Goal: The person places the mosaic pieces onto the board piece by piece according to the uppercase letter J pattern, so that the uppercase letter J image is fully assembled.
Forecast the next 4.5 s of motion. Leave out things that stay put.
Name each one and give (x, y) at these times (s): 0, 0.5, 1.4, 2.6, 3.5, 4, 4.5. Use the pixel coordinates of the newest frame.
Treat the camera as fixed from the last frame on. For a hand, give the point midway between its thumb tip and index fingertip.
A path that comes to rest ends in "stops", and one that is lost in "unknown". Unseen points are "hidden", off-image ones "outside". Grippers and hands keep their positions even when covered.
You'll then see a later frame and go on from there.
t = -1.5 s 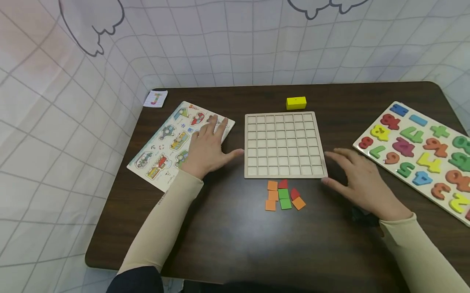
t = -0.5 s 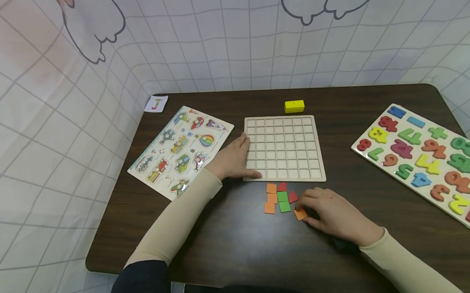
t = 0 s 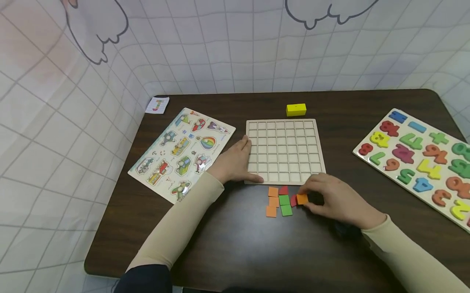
orange square tile: (302, 199) (289, 141) (271, 133) stops
orange square tile: (271, 212) (271, 212) (271, 212) (271, 212) (268, 218) (275, 187) (290, 143)
right hand: (298, 198) (286, 143) (268, 134) (267, 202) (267, 216) (271, 186) (286, 144)

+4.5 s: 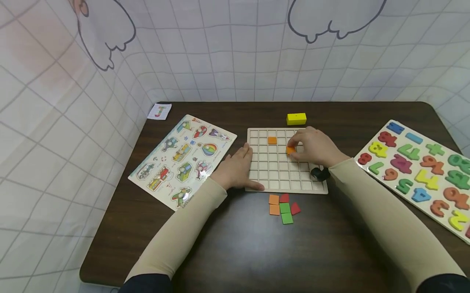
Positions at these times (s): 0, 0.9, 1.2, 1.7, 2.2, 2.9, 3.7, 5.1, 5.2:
orange square tile: (291, 151) (291, 142) stops
right hand: (287, 152) (287, 143) (287, 143) (286, 142) (278, 159) (277, 194) (280, 204) (281, 208) (281, 208)

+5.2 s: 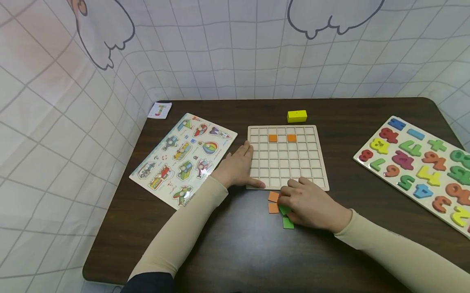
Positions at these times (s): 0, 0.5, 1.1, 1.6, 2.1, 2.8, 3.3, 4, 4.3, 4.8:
green square tile: (284, 210) (285, 164) (283, 138) stops
orange square tile: (273, 197) (273, 197) (273, 197) (273, 197) (273, 197) (271, 196) (270, 200) (270, 196) (275, 179) (283, 152)
right hand: (282, 206) (283, 165) (280, 139) (278, 141) (276, 171) (271, 195) (266, 198) (267, 194) (272, 179) (279, 154)

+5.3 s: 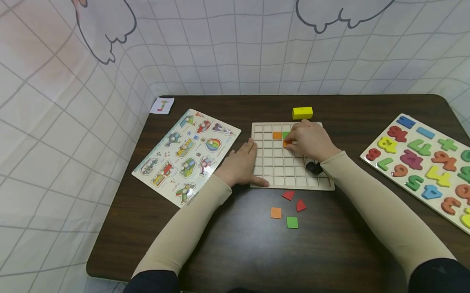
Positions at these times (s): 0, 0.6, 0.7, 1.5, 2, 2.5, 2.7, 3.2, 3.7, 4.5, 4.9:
green square tile: (292, 222) (292, 222) (292, 222) (292, 220) (290, 188) (288, 153) stops
right hand: (284, 145) (279, 171) (279, 179) (288, 220) (286, 188) (284, 152) (284, 152) (279, 177) (273, 202) (271, 212) (273, 207)

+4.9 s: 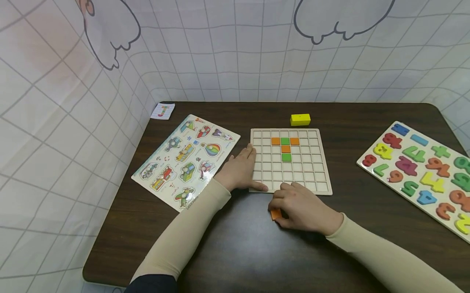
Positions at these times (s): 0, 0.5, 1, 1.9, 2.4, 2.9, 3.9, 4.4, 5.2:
orange square tile: (276, 214) (284, 174) (287, 165) stops
red quarter-circle tile: (287, 200) (287, 200) (287, 200) (287, 200) (286, 201) (283, 205) (283, 208) (285, 210) (289, 175)
right hand: (271, 211) (280, 175) (283, 166) (284, 186) (281, 202) (278, 205) (279, 209) (281, 209) (284, 174)

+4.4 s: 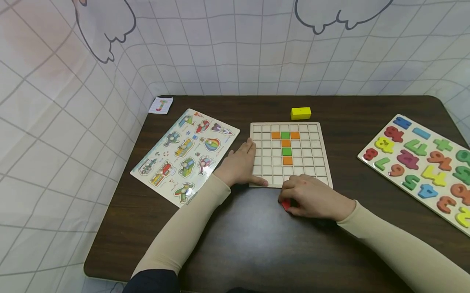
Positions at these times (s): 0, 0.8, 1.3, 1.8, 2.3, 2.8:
red quarter-circle tile: (286, 205) (289, 170) stops
red quarter-circle tile: (300, 206) (300, 206) (300, 206) (300, 202) (293, 200) (289, 201)
right hand: (281, 204) (284, 170) (284, 169) (298, 201) (291, 202) (285, 200)

